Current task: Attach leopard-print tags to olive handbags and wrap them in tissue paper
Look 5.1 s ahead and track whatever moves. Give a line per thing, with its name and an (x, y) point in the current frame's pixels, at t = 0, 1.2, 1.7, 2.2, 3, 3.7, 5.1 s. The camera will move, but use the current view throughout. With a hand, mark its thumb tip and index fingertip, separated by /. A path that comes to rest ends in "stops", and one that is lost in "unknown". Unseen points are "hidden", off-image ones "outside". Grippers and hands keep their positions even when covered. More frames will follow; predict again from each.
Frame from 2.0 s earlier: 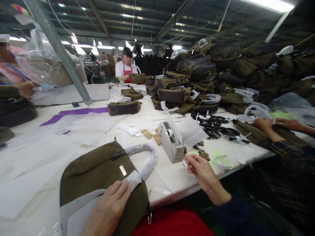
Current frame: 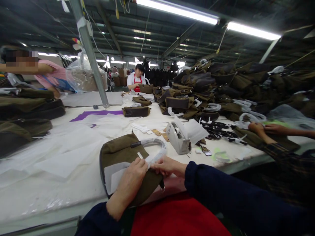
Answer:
olive handbag: (124, 159) (126, 157) (127, 156) (127, 154) (129, 152) (125, 157) (125, 159)
white tissue paper strip: (117, 175) (117, 172) (118, 170) (119, 166) (118, 166) (129, 169) (126, 173)
left hand: (147, 170)/(148, 172) (147, 167)/(149, 168) (147, 167)/(150, 167) (145, 160)/(147, 162) (138, 162)/(141, 158) (125, 167)/(127, 162) (119, 171)/(119, 176)
right hand: (150, 165)/(158, 172) (150, 159)/(148, 159) (147, 160)/(147, 158) (151, 162)/(148, 160) (147, 164)/(149, 161) (131, 166)/(132, 163) (131, 166)/(132, 167)

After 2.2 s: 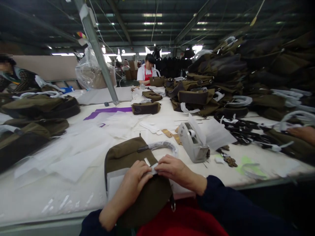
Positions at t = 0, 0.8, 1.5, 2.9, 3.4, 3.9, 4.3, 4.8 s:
olive handbag: (132, 164) (134, 162) (130, 166) (130, 170) (130, 169) (129, 171) (132, 169) (132, 169)
white tissue paper strip: (122, 178) (122, 179) (134, 181) (130, 187) (129, 189) (128, 191) (126, 185) (122, 208)
left hand: (152, 174)/(154, 175) (144, 175)/(148, 169) (130, 178)/(133, 172) (122, 185)/(122, 191) (122, 200)/(127, 194) (121, 205)/(128, 195) (121, 197)/(126, 199) (119, 194)/(122, 195)
right hand: (159, 175)/(155, 172) (155, 177)/(157, 172) (137, 177)/(137, 173) (136, 179)/(138, 179) (135, 183)/(138, 185) (136, 190)/(139, 189) (130, 197)/(130, 197) (134, 202)/(135, 205)

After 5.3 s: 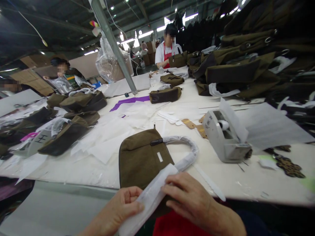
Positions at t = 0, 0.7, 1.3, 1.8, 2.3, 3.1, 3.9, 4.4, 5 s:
olive handbag: (145, 164) (148, 150) (147, 150) (148, 151) (147, 150) (146, 153) (146, 151) (148, 149) (151, 158)
white tissue paper strip: (149, 200) (176, 170) (179, 170) (181, 170) (172, 174) (161, 176) (161, 176) (201, 232) (201, 232)
left hand: (148, 206)/(147, 204) (173, 172)/(169, 170) (173, 176)/(167, 170) (174, 175)/(167, 170) (172, 174)/(168, 169) (167, 175)/(167, 169) (165, 172)/(166, 169) (146, 167)/(147, 163) (134, 148)/(132, 137)
right hand: (172, 193)/(164, 186) (188, 141)/(181, 138) (243, 140)/(240, 144) (258, 152)/(258, 159) (223, 171)/(223, 176) (170, 176)/(178, 181) (170, 179)/(166, 175) (186, 176)/(175, 166) (179, 159)/(177, 158)

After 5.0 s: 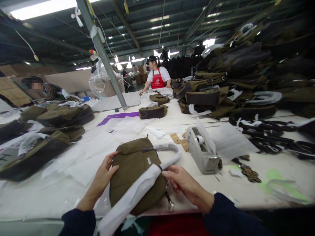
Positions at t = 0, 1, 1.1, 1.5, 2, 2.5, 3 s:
coiled black strap: hidden (133, 182) (133, 182) (134, 186) (136, 192) (171, 188) (168, 195)
left hand: (120, 164)/(119, 153) (117, 170)/(121, 172) (112, 170)/(116, 174) (120, 174)/(125, 178) (112, 172)/(117, 175) (107, 166)/(113, 171) (109, 165)/(114, 171)
right hand: (163, 172)/(161, 172) (152, 194)/(151, 189) (150, 199)/(153, 196) (141, 183)/(135, 181) (145, 193)/(140, 186) (171, 178)/(167, 183) (165, 181)/(164, 183)

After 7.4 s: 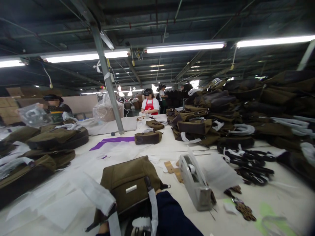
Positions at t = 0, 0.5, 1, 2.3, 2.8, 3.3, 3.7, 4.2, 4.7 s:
olive handbag: hidden hidden (134, 196) hidden (127, 204) (129, 211) (131, 216) stops

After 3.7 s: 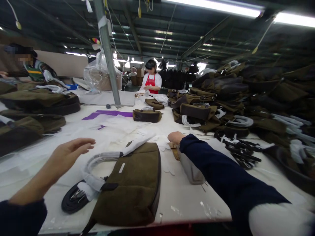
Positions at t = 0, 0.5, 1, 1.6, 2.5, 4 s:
brown cardboard hang tag: hidden hidden (167, 143) (174, 146) (129, 153) (133, 160)
left hand: (92, 150)/(94, 143) (73, 212)/(81, 203) (80, 226)/(89, 212) (138, 219)/(143, 212) (129, 177)/(133, 181) (130, 165)/(133, 176)
right hand: (170, 144)/(171, 142) (169, 150)/(171, 147) (171, 145)/(174, 144) (178, 145)/(180, 153) (143, 157)/(144, 165) (139, 167)/(139, 170)

